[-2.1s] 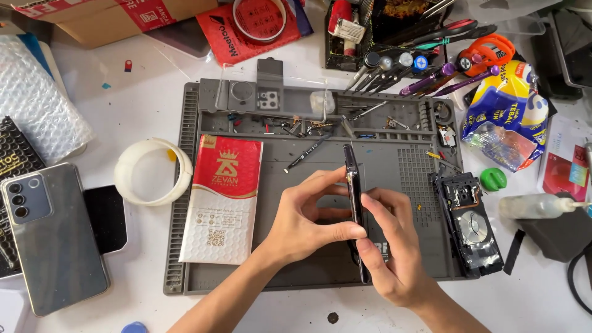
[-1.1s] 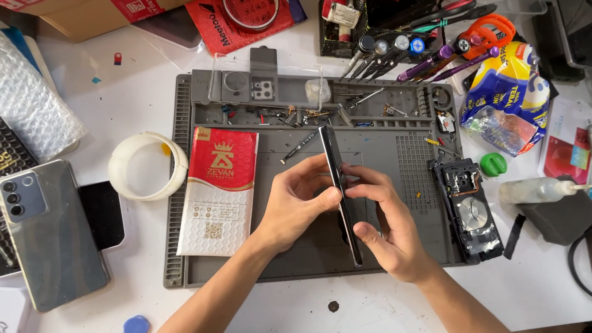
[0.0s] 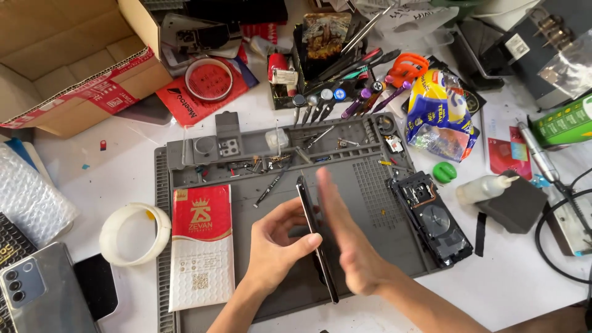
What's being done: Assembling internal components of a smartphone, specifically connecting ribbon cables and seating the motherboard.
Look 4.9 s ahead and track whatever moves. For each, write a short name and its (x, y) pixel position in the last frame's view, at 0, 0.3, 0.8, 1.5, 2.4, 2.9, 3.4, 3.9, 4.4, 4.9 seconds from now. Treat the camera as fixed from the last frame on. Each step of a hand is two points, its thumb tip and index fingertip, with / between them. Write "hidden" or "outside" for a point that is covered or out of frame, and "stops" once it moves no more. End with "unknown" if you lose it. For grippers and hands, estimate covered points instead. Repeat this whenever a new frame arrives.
smartphone with open back: (317, 239) (308, 243) (325, 243) (317, 255) (299, 233) (304, 236) (292, 236) (280, 230) (285, 232) (287, 230)
left hand: (319, 239)/(316, 203) (291, 236)/(317, 214) (326, 235)/(317, 207) (317, 248)/(329, 223) (295, 222)/(304, 202) (304, 232)/(305, 207) (284, 228)/(302, 206) (249, 216)/(285, 201) (253, 229)/(301, 199) (257, 222)/(300, 198)
right hand: (350, 254)/(324, 180) (436, 195)/(374, 151) (352, 263)/(318, 183) (331, 207)/(326, 173) unknown

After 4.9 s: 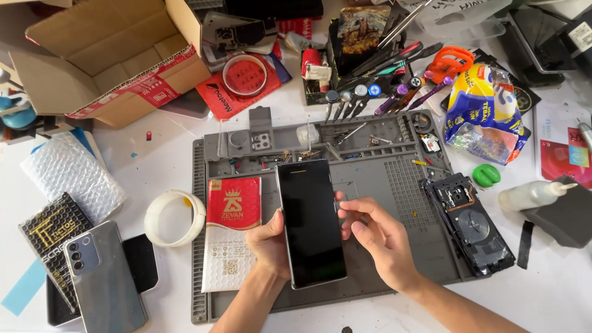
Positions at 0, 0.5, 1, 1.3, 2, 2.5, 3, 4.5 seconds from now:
smartphone with open back: (311, 223) (311, 218) (313, 214) (318, 214) (327, 212) (328, 208) (312, 223) (315, 227)
left hand: (282, 212)/(325, 192) (279, 206)/(333, 188) (289, 208)/(323, 188) (305, 213)/(318, 184) (323, 228)/(324, 202) (319, 224)/(320, 206) (286, 220)/(324, 191) (293, 244)/(327, 198)
right hand: (355, 226)/(342, 209) (351, 233)/(339, 203) (346, 245)/(331, 192) (345, 245)/(338, 192) (343, 261)/(337, 199) (350, 259)/(338, 197) (362, 239)/(336, 204) (345, 258)/(342, 213)

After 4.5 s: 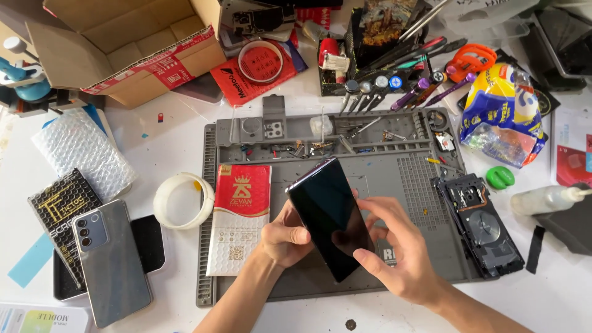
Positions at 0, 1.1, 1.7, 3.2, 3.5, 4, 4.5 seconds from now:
smartphone with open back: (330, 218) (370, 206) (382, 194) (344, 231) (352, 229) (345, 226) (346, 224)
left hand: (309, 234)/(343, 189) (321, 192)/(332, 194) (270, 206)/(231, 190) (329, 241)/(328, 242) (332, 235)/(333, 237) (327, 231)/(324, 229) (329, 253)/(335, 232)
right hand: (359, 251)/(357, 206) (411, 221)/(345, 212) (410, 224)/(360, 188) (377, 244)/(359, 228) (374, 242)/(369, 211) (363, 243)/(369, 212) (363, 240)/(356, 225)

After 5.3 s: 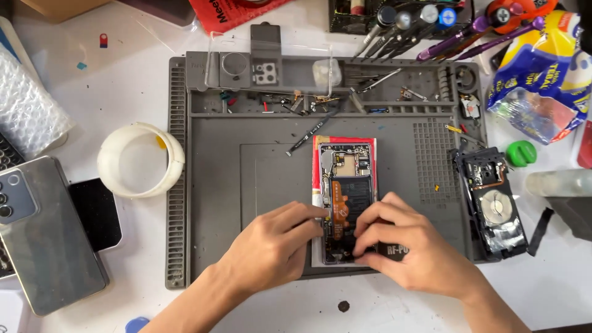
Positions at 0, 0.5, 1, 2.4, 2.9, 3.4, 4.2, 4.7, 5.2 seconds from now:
smartphone with open back: (347, 203) (348, 201) (349, 200) (350, 205) (350, 206) (349, 206) (348, 206) (359, 216) (353, 197)
metal tweezers: hidden hidden hidden outside outside outside outside (457, 166) (394, 140)
left hand: (293, 230)/(314, 236) (306, 229)/(326, 227) (336, 234)/(341, 229) (321, 243)/(336, 260) (314, 243)/(334, 257) (315, 246)/(333, 259) (350, 248)/(334, 260) (353, 268)/(356, 272) (362, 269)/(349, 261)
right hand: (354, 256)/(358, 255) (350, 253)/(355, 245) (352, 253)/(347, 231) outside outside outside outside (433, 139)/(412, 147) (390, 185)/(395, 186)

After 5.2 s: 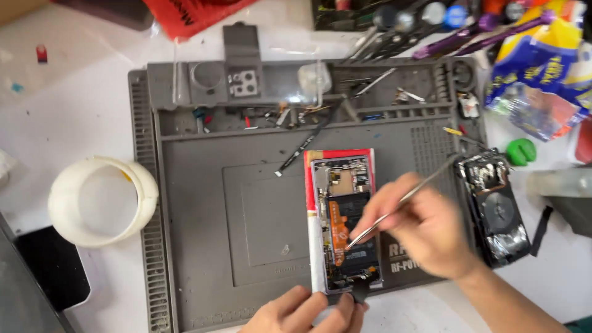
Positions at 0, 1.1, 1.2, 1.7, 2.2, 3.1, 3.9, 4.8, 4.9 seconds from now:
metal tweezers: (400, 203) (350, 205) (348, 206) (341, 207) (343, 212) (343, 209) (340, 212) (368, 176) (368, 176)
left hand: (361, 304)/(347, 298) (353, 305)/(343, 307) (353, 302)/(344, 306) (349, 311)/(355, 309) (354, 301)/(356, 300) (354, 299)/(332, 271) (349, 294)/(332, 265) (356, 287)/(329, 272) (353, 286)/(328, 275)
right hand: (388, 217)/(392, 215) (343, 222)/(345, 233) (343, 221)/(343, 233) (344, 219)/(340, 235) (351, 228)/(342, 241) (346, 229)/(340, 240) (345, 231)/(343, 239) (356, 201)/(360, 203) (356, 202)/(360, 203)

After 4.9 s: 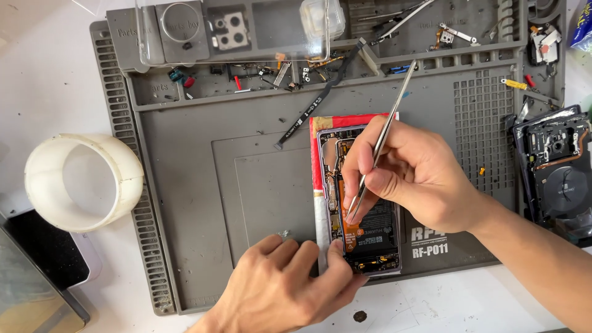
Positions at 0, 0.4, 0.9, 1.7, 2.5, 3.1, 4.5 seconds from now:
left hand: (361, 267)/(331, 255) (362, 277)/(334, 253) (359, 276)/(343, 251) (353, 284)/(337, 246) (351, 289)/(344, 254) (349, 285)/(338, 251) (348, 280)/(337, 260)

